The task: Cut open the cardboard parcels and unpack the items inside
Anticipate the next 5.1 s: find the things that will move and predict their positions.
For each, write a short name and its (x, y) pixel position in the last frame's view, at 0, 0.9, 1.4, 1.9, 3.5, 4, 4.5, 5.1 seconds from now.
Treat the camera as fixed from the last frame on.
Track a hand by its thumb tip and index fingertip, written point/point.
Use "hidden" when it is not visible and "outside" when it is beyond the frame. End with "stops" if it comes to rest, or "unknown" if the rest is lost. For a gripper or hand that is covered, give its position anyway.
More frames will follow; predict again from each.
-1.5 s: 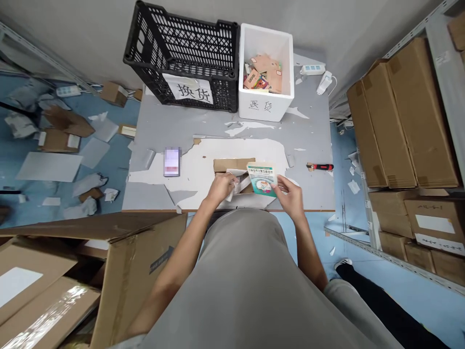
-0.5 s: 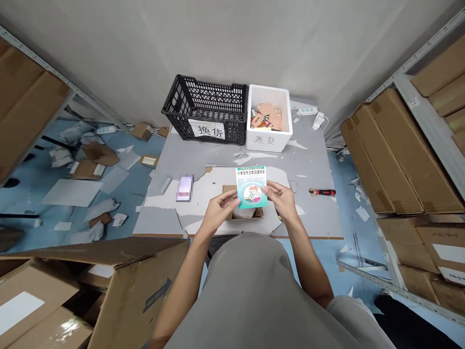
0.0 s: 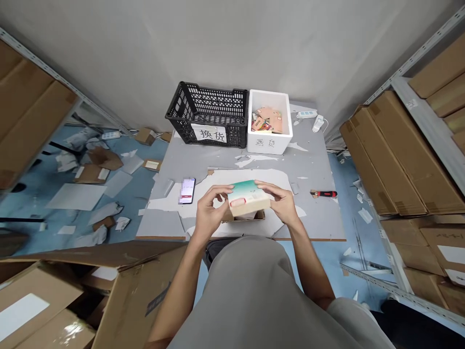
green and white book: (248, 197) (246, 188) (253, 187) (264, 162) hidden hidden hidden hidden
opened cardboard box with white padding: (245, 215) (245, 215) (245, 215) (245, 215) (276, 316) outside hidden hidden
left hand: (232, 197)/(231, 193) (229, 188)/(234, 186) (241, 190)/(243, 187) (260, 169)/(254, 164) (275, 286)/(271, 286) outside (261, 237)/(260, 236) (144, 287)/(151, 284)
right hand: (257, 198)/(255, 188) (265, 186)/(263, 189) (269, 180)/(263, 186) (274, 169)/(272, 165) unknown

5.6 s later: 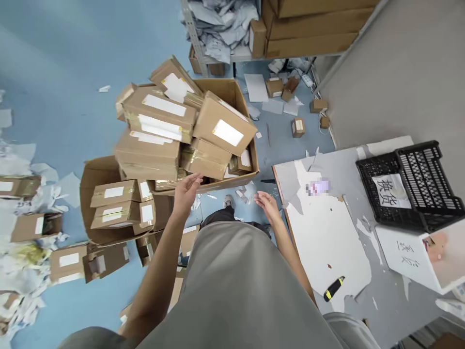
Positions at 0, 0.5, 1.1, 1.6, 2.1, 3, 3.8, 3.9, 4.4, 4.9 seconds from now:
small narrow taped parcel: (160, 116) (160, 118) (162, 113) (295, 199) (305, 212) (318, 228) stops
large taped parcel with white labels: (147, 155) (147, 155) (147, 155) (147, 155) (147, 155) (142, 146) (192, 148) (245, 164) (401, 291) (349, 263)
right hand: (258, 193)/(258, 193) (179, 144)/(189, 136) (194, 121)/(202, 115) (317, 199)/(325, 196) unknown

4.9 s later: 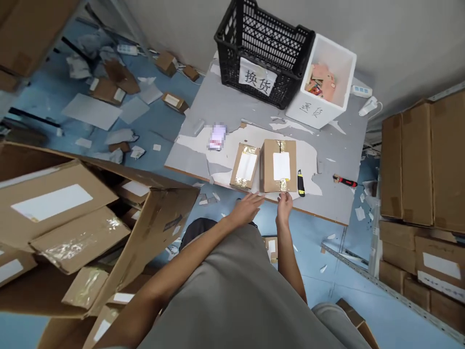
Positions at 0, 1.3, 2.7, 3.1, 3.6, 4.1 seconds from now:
large taped parcel with overlapping labels: (51, 202) outside (376, 201) (341, 181) (324, 172) (315, 169)
left hand: (258, 208)/(266, 202) (23, 233)/outside (308, 174)/(322, 153) (305, 160)/(312, 157) (259, 163)/(246, 155) (248, 172)/(239, 160)

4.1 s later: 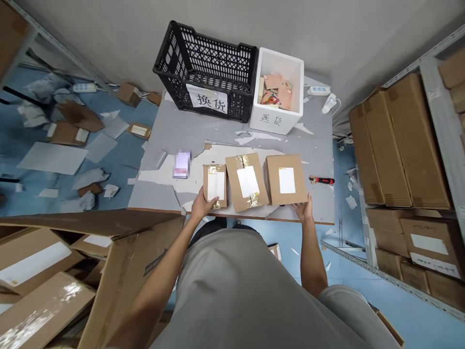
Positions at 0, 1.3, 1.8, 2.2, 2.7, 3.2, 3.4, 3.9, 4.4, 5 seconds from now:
small narrow taped parcel: (215, 185) hidden (222, 153) (220, 150) (220, 150) (221, 151) (218, 160) (219, 189) (224, 192) (230, 195)
large taped parcel with white labels: (246, 181) (247, 164) (249, 153) (248, 155) (253, 144) (257, 137) stops
large taped parcel with overlapping labels: (286, 179) (278, 153) (278, 153) (282, 148) (287, 144) stops
right hand: (311, 191)/(298, 192) (254, 177)/(277, 187) (257, 169)/(275, 178) unknown

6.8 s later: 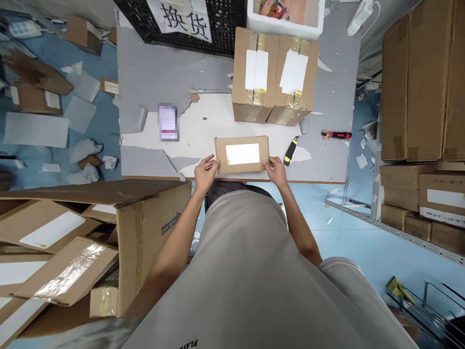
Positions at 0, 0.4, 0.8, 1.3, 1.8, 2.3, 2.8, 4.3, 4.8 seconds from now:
small narrow taped parcel: (242, 155) (242, 161) (242, 158) (241, 162) (258, 165) (234, 160) (217, 158) (225, 147) (225, 147)
large taped parcel with white labels: (254, 75) (254, 75) (254, 75) (254, 75) (254, 75) (254, 75) (254, 75) (248, 78) (224, 75)
large taped parcel with overlapping labels: (295, 80) (295, 80) (295, 80) (295, 80) (295, 80) (295, 80) (295, 80) hidden (267, 76)
left hand: (218, 161)/(220, 164) (221, 174)/(220, 172) (222, 168)/(218, 162) (220, 163)/(217, 158) (257, 178)/(259, 167) (208, 157)/(208, 156) (191, 165)/(194, 163) (234, 101)/(233, 95) (208, 103)/(202, 98)
right hand: (262, 160)/(261, 161) (265, 171)/(263, 165) (262, 164)/(262, 158) (262, 160)/(263, 159) (281, 163)/(278, 165) (255, 163)/(253, 162) (203, 167)/(205, 164) unknown

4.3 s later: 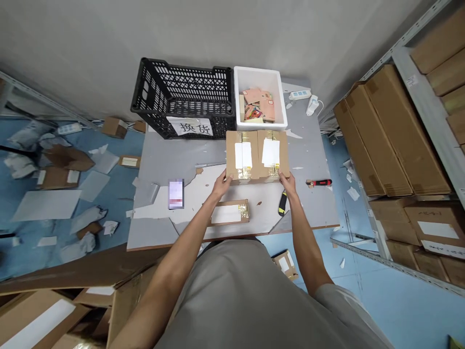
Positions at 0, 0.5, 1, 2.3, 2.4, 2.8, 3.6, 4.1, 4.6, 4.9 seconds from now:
large taped parcel with white labels: (242, 156) (224, 157) stops
black and yellow utility knife: (283, 203) (283, 203) (276, 202) (210, 220) (211, 219) (204, 219) (268, 209) (256, 206) (260, 207) (264, 208)
left hand: (233, 174)/(231, 168) (213, 179)/(207, 173) (209, 212)/(205, 209) (212, 220)/(215, 210) (212, 220)/(215, 210) (211, 220)/(215, 210) (208, 218)/(210, 210) (213, 217)/(214, 206) (230, 212)/(234, 200) (230, 212)/(233, 199)

